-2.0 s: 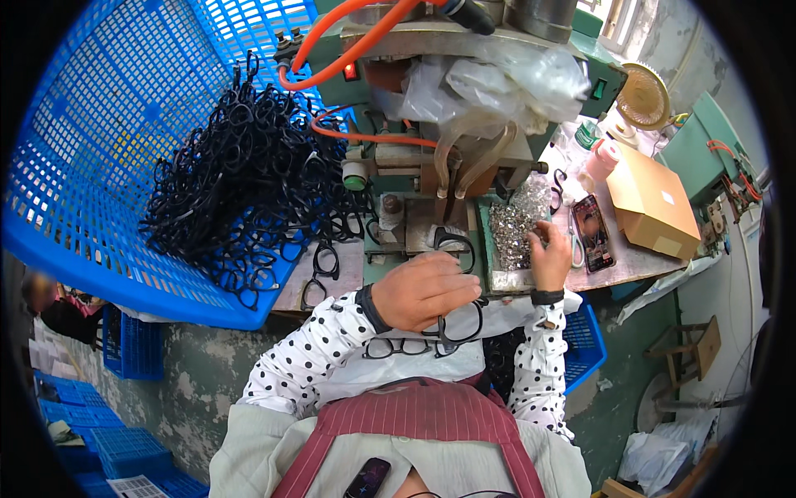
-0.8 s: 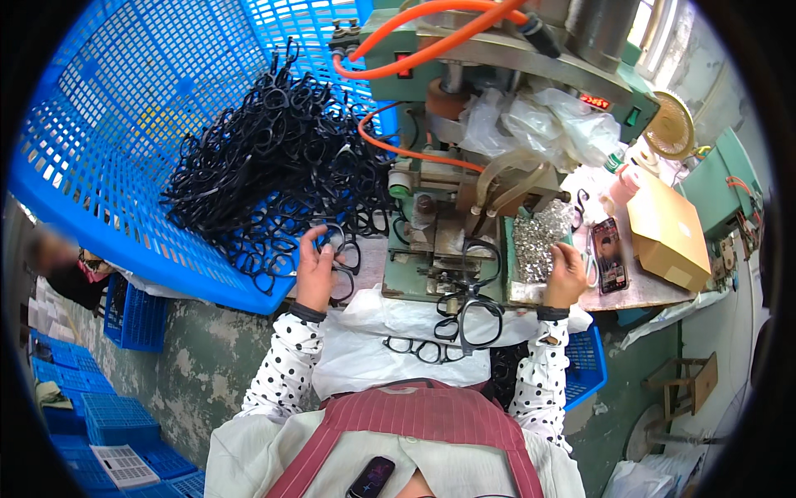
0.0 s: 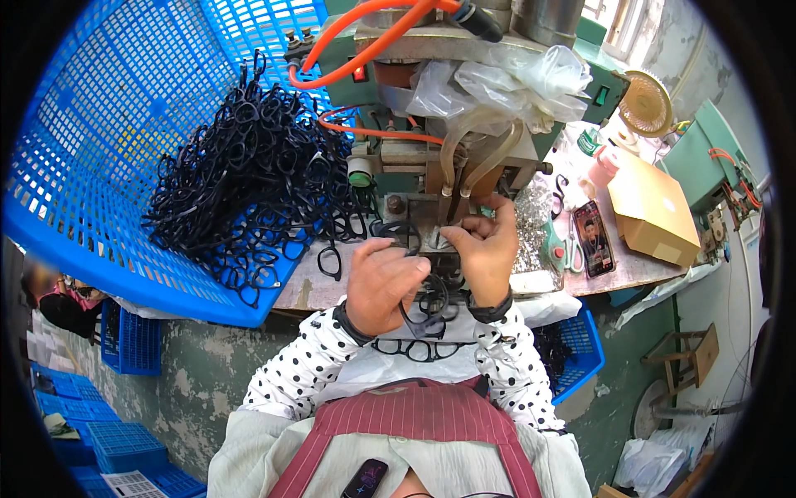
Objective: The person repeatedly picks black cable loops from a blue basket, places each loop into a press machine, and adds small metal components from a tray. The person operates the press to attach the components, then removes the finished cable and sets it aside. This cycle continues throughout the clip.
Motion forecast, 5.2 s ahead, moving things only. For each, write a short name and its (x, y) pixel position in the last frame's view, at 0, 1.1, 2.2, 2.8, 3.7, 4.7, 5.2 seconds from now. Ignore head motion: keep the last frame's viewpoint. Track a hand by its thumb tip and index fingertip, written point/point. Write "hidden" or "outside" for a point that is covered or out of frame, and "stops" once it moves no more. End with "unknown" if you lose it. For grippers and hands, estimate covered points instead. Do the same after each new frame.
black eyeglass frame: (412, 279) (460, 288) (460, 288) (460, 288) hidden hidden hidden
black eyeglass frame: (331, 248) (331, 248) (432, 268) (358, 164) (462, 288) stops
black eyeglass frame: hidden hidden hidden hidden hidden (319, 190) (354, 236)
left hand: (416, 283)/(428, 269) (382, 271)/(381, 258) (448, 294)/(469, 275) (360, 186)/(366, 169) (450, 305)/(477, 290) (327, 196)/(322, 191) (351, 235)/(349, 223)
right hand: (447, 227)/(476, 201) (532, 244)/(536, 244) (499, 227)/(502, 220) (446, 230)/(472, 209) (527, 245)/(533, 245) (522, 241)/(524, 236) (461, 236)/(469, 218)

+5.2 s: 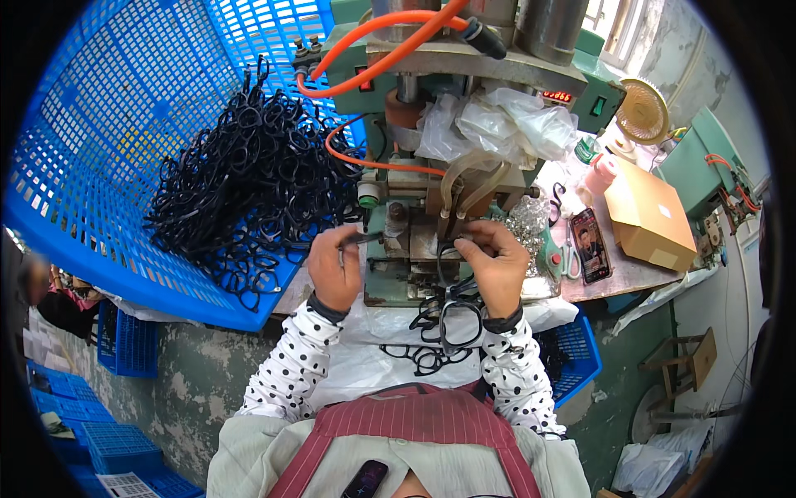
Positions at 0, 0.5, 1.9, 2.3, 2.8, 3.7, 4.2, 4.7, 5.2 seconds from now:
black eyeglass frame: (456, 294) (440, 304) hidden hidden hidden hidden hidden hidden hidden
black eyeglass frame: (358, 242) (421, 305) (448, 299) (446, 305) (446, 305) (446, 305) hidden hidden hidden
black eyeglass frame: hidden hidden hidden hidden (324, 229) (394, 264) (458, 295) stops
left hand: (353, 240)/(351, 229) (413, 278)/(423, 262) (448, 303)/(473, 292) (410, 287)/(409, 269) (332, 217)/(318, 221) (399, 268)/(407, 249) (451, 304)/(474, 292) (429, 304)/(438, 289) (332, 214)/(320, 221)
right hand: (461, 242)/(469, 224) (443, 237)/(467, 207) (524, 258)/(534, 254) (528, 246)/(532, 243) (529, 252)/(530, 247) (452, 236)/(478, 206) (523, 245)/(535, 233) (528, 245)/(531, 243) (530, 245)/(532, 241)

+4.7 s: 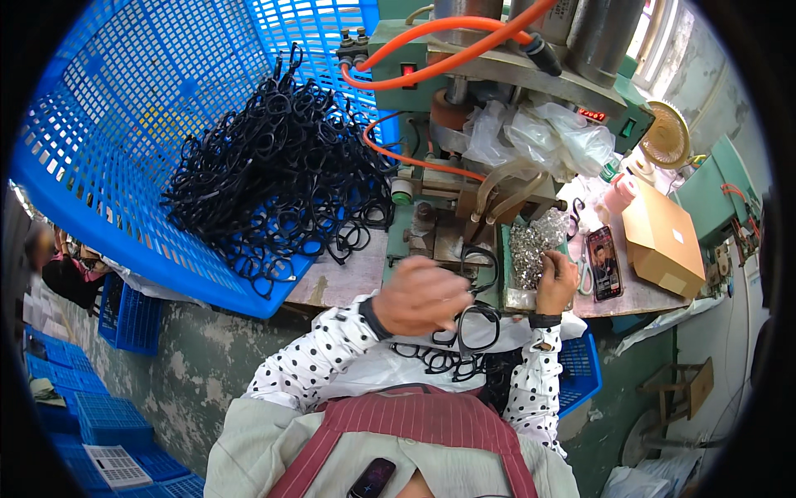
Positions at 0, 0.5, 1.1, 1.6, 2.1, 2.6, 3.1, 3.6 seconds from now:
black eyeglass frame: hidden (346, 231) (350, 246) (426, 287) (392, 207) (472, 297) stops
left hand: (447, 307)/(458, 292) (353, 208)/(341, 214) (347, 229)/(343, 227) (417, 274)/(418, 271) (393, 195)/(389, 188) (468, 282)/(471, 281) (456, 285)/(462, 280) (373, 216)/(380, 213)
right hand: (545, 258)/(548, 256) (547, 258)/(549, 254) (510, 248)/(517, 239) (473, 238)/(499, 220) (479, 235)/(509, 220) (542, 249)/(555, 242) (539, 256)/(542, 252) (548, 254)/(547, 253)

